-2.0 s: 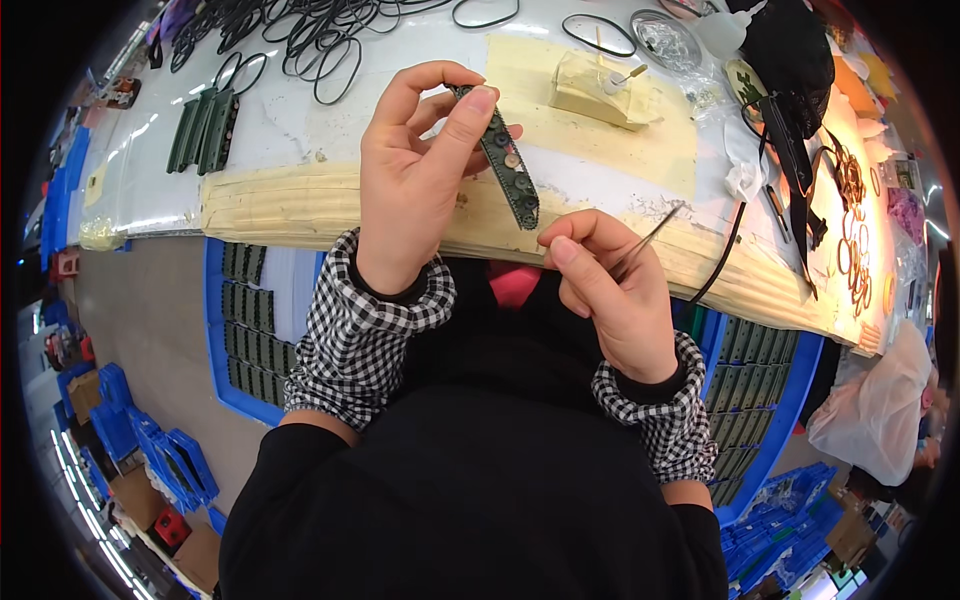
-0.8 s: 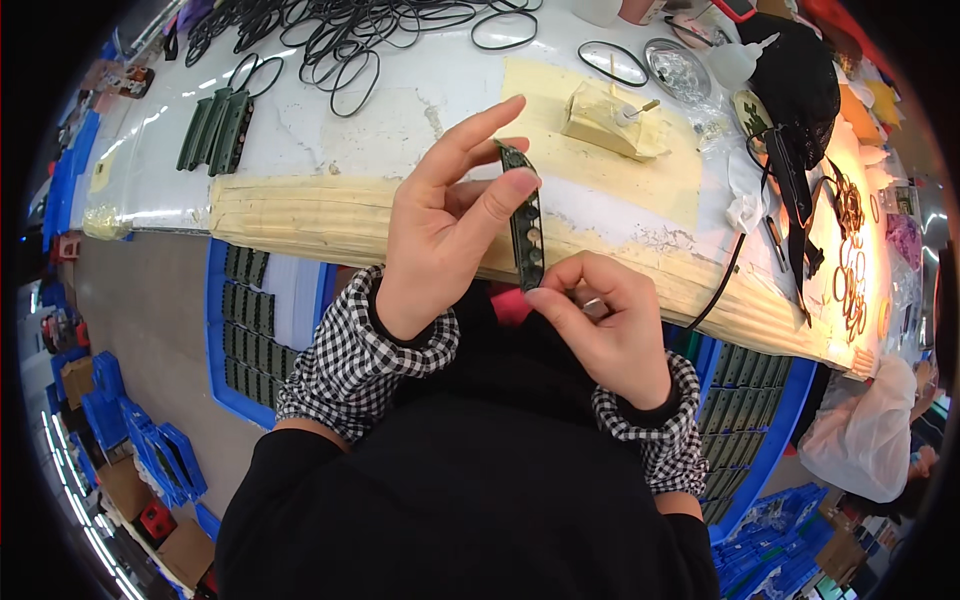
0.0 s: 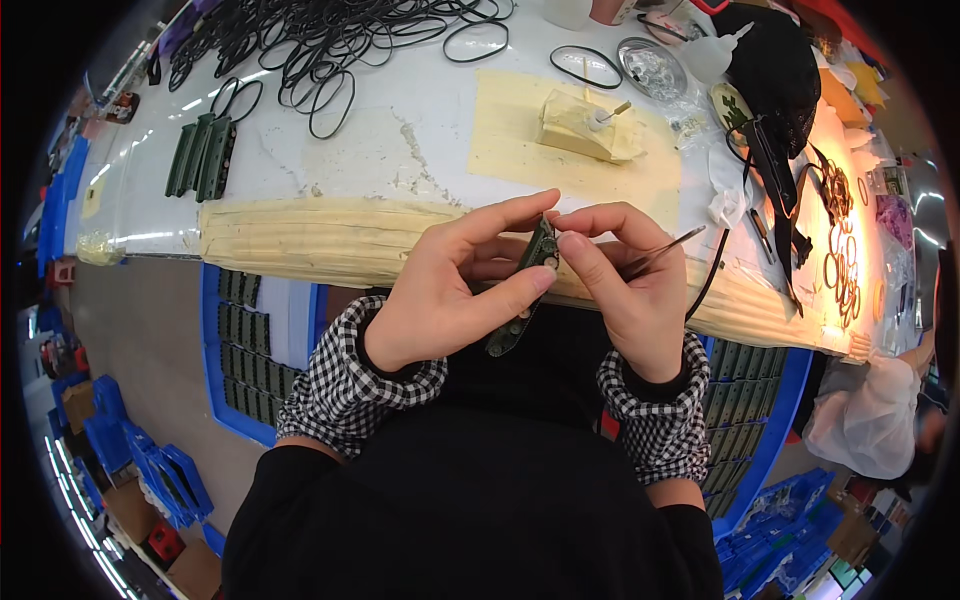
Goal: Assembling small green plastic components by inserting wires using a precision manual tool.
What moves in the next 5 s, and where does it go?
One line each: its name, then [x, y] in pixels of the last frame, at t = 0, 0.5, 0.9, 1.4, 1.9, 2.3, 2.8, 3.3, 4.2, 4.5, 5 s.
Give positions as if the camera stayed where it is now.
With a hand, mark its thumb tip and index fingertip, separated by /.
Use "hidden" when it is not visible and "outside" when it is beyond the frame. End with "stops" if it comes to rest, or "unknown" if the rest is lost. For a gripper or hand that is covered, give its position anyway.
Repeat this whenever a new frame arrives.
green plastic toy tank chassis: [525, 288] [508, 285] [502, 299] [505, 305] [509, 308] [505, 301] [504, 300] [502, 294] [491, 285] stops
metal tweezers: [654, 255] [684, 283] [663, 265] [662, 265] [665, 307] [691, 259] [668, 266] [737, 364] [643, 547] [627, 564] [624, 582]
left hand: [546, 277]/[554, 200] [525, 260]/[547, 201] [528, 279]/[558, 227] [534, 285]/[567, 239] [544, 294]/[566, 251] [532, 284]/[561, 236] [529, 281]/[558, 232] [526, 270]/[554, 219] [512, 268]/[541, 218] stops
right hand: [575, 233]/[562, 227] [613, 260]/[612, 260] [597, 266]/[604, 243] [592, 272]/[599, 256] [587, 312]/[589, 286] [617, 259]/[629, 241] [613, 259]/[608, 245] [696, 347]/[652, 320] outside outside outside

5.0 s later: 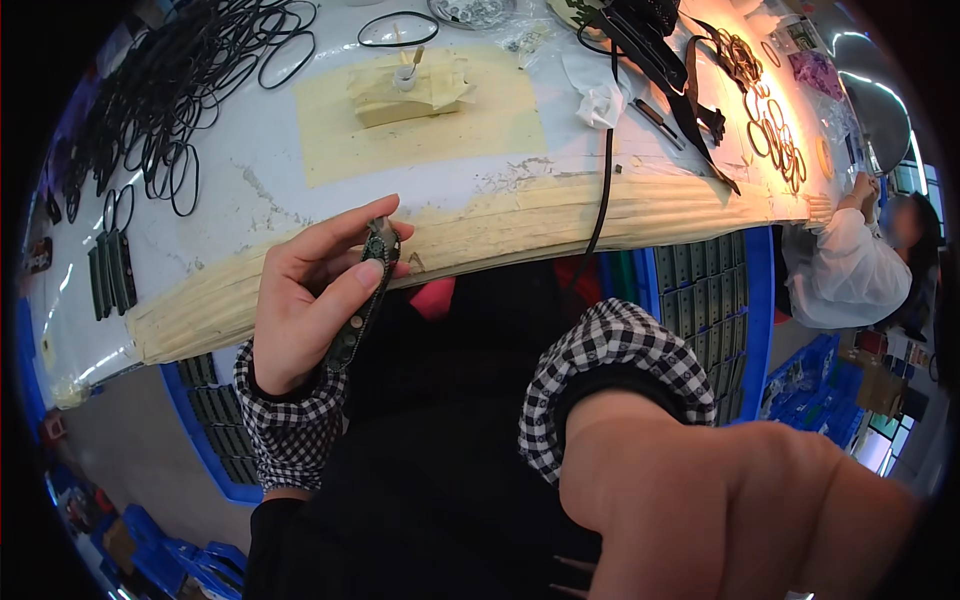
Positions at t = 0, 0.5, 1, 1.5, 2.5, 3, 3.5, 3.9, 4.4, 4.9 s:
green plastic toy tank chassis: [363, 292] [366, 292] [382, 275] [378, 284] [396, 236] [371, 211] [358, 213] [358, 210] [351, 190] [397, 190]
metal tweezers: [574, 577] [579, 433] [569, 284] [505, 238] [519, 172] [494, 268] [497, 268] [541, 177] [518, 212] [566, 137]
left hand: [376, 269]/[392, 202] [376, 269]/[394, 201] [381, 250]/[378, 174] [379, 262]/[385, 179] [343, 218]/[395, 150] [369, 249]/[354, 161] [370, 248]/[355, 166] [311, 182]/[341, 133] [287, 169]/[338, 117] [336, 230]/[364, 185]
right hand: outside outside [517, 273]/[486, 250] [434, 260]/[426, 219] [455, 171]/[464, 130] [413, 292]/[397, 219] [408, 274]/[394, 224] [485, 151]/[468, 144] [437, 213]/[456, 191] [462, 158]/[531, 127]

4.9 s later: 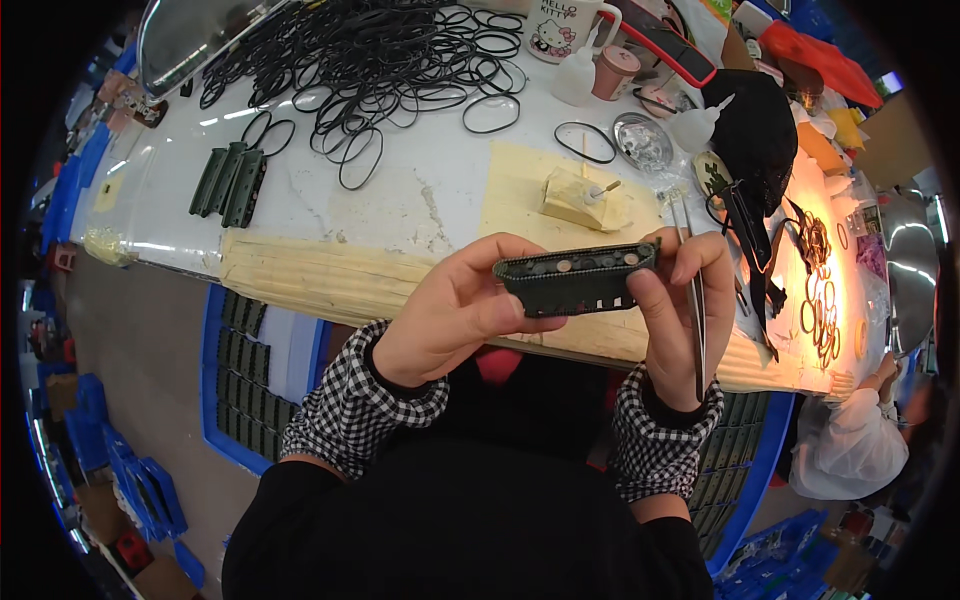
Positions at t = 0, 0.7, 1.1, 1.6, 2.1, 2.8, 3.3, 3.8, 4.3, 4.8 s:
green plastic toy tank chassis: [576, 279] [518, 254] [515, 264] [538, 289] [538, 274] [519, 261] [515, 263] [511, 265] [536, 280] [537, 280]
metal tweezers: [693, 292] [619, 307] [633, 312] [640, 317] [648, 239] [664, 275] [657, 276] [667, 248] [663, 272] [656, 274]
thin glue applicator needle with tan handle: [607, 187] [607, 187] [607, 187] [607, 187] [613, 188] [606, 240] [594, 244] [626, 188] [608, 223] [599, 224]
left hand: [525, 285]/[545, 260] [505, 273]/[522, 254] [506, 279]/[502, 256] [522, 312]/[534, 265] [528, 276]/[540, 245] [489, 277]/[530, 233] unknown
right hand: [627, 278]/[675, 277] [551, 289]/[583, 298] [555, 300]/[602, 292] [586, 315]/[613, 310] [620, 194]/[631, 187] [628, 228]/[624, 225] [629, 223]/[613, 225] [640, 187]/[647, 191] [633, 216]/[622, 215] [619, 218]/[615, 218]

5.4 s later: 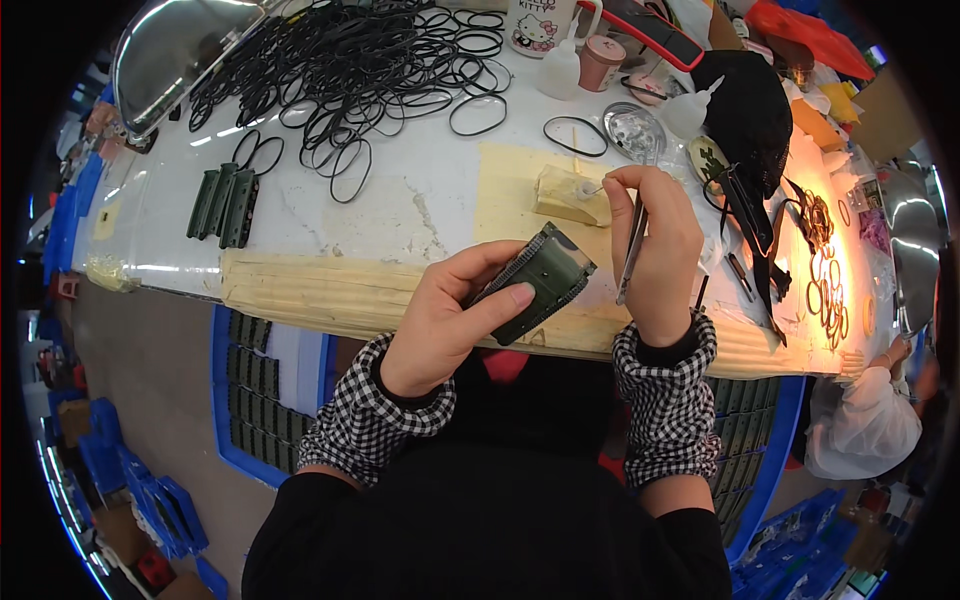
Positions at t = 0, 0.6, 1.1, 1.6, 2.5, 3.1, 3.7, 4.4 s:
green plastic toy tank chassis: [534, 282] [533, 292] [541, 297] [540, 295] [519, 286] stops
metal tweezers: [634, 237] [624, 302] hidden hidden [626, 300] [613, 299] [604, 314] [641, 335]
left hand: [526, 292]/[542, 252] [529, 307]/[539, 260] [534, 313]/[549, 265] [536, 312]/[550, 264] [528, 302]/[532, 262] [522, 302]/[522, 267] [522, 309]/[514, 280] [528, 301]/[509, 278]
right hand: [613, 187]/[625, 183] [573, 267]/[577, 235] unknown

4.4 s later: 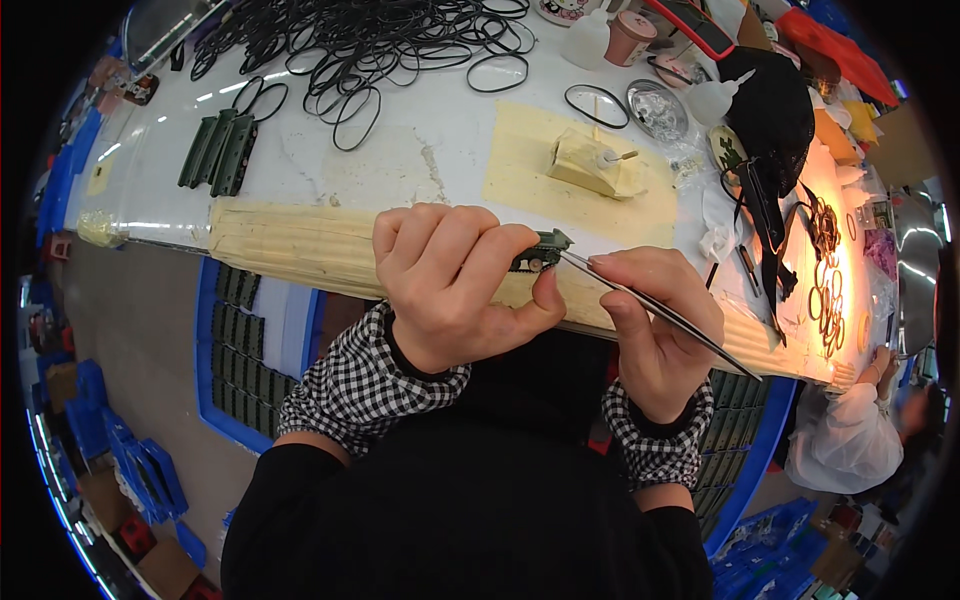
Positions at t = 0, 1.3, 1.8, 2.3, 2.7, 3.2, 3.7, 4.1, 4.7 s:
green plastic toy tank chassis: [528, 252] [511, 237] [521, 246] [516, 243] [513, 241] [546, 244] [554, 262] [558, 262] [532, 279]
metal tweezers: [660, 312] [662, 210] [671, 268] [661, 270] [661, 216] [637, 274] [645, 267] [644, 275] [617, 301]
thin glue applicator needle with tan handle: [624, 156] [624, 156] [588, 245] [580, 245] [625, 152] stops
left hand: [539, 265]/[522, 238] [518, 249]/[500, 223] [520, 260]/[513, 230] unknown
right hand: [589, 296]/[607, 265] [636, 161]/[646, 150] [623, 224]/[620, 218] [612, 225]/[617, 222] [645, 147]/[657, 146] [565, 257]/[599, 244] [579, 249]/[603, 243] [582, 255]/[605, 248] [564, 277]/[579, 270]

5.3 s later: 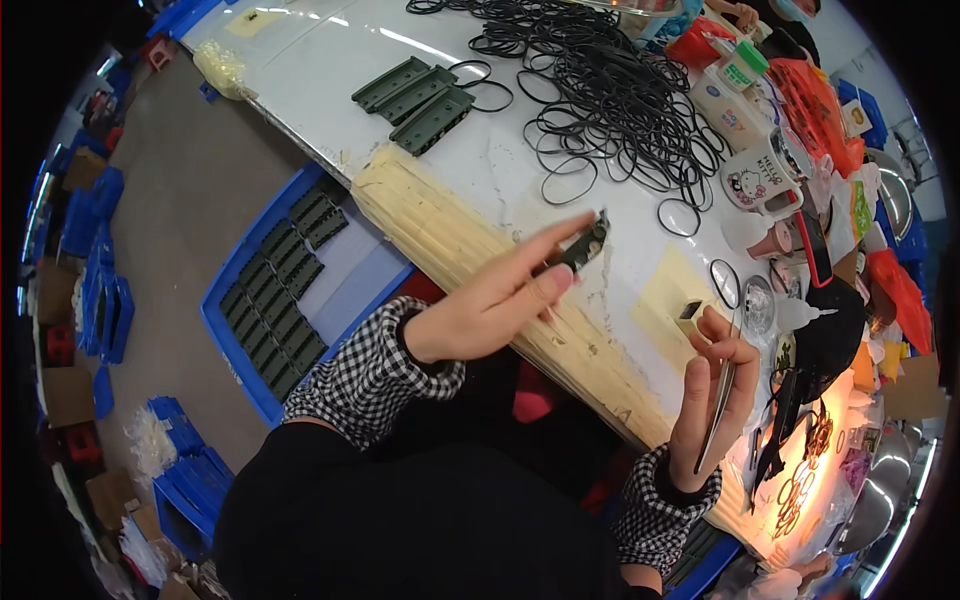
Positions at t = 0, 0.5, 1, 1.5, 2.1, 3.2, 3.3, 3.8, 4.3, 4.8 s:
green plastic toy tank chassis: [579, 250] [458, 134] hidden hidden [418, 121] stops
metal tweezers: [720, 393] [689, 404] [682, 406] [688, 430] [677, 425] [635, 410] [636, 413] [644, 416] stops
black rubber track loop: [487, 96] [487, 96] [490, 94] [533, 82] hidden hidden hidden hidden hidden hidden
left hand: [560, 267]/[580, 229] [459, 156]/[440, 145] [476, 97]/[466, 63] [532, 48]/[526, 3] [327, 244]/[322, 224] [313, 289]/[296, 264] [316, 290]/[297, 265] [315, 285]/[297, 262] [304, 277]/[291, 249] [309, 277]/[287, 251]
right hand: [691, 354]/[707, 347] [658, 379]/[670, 369] [653, 383]/[663, 372] [667, 401]/[674, 395] [653, 397]/[657, 389] [606, 381]/[613, 375] [607, 383]/[615, 378] [616, 390]/[621, 381] [622, 387]/[625, 379] [623, 385]/[626, 376]

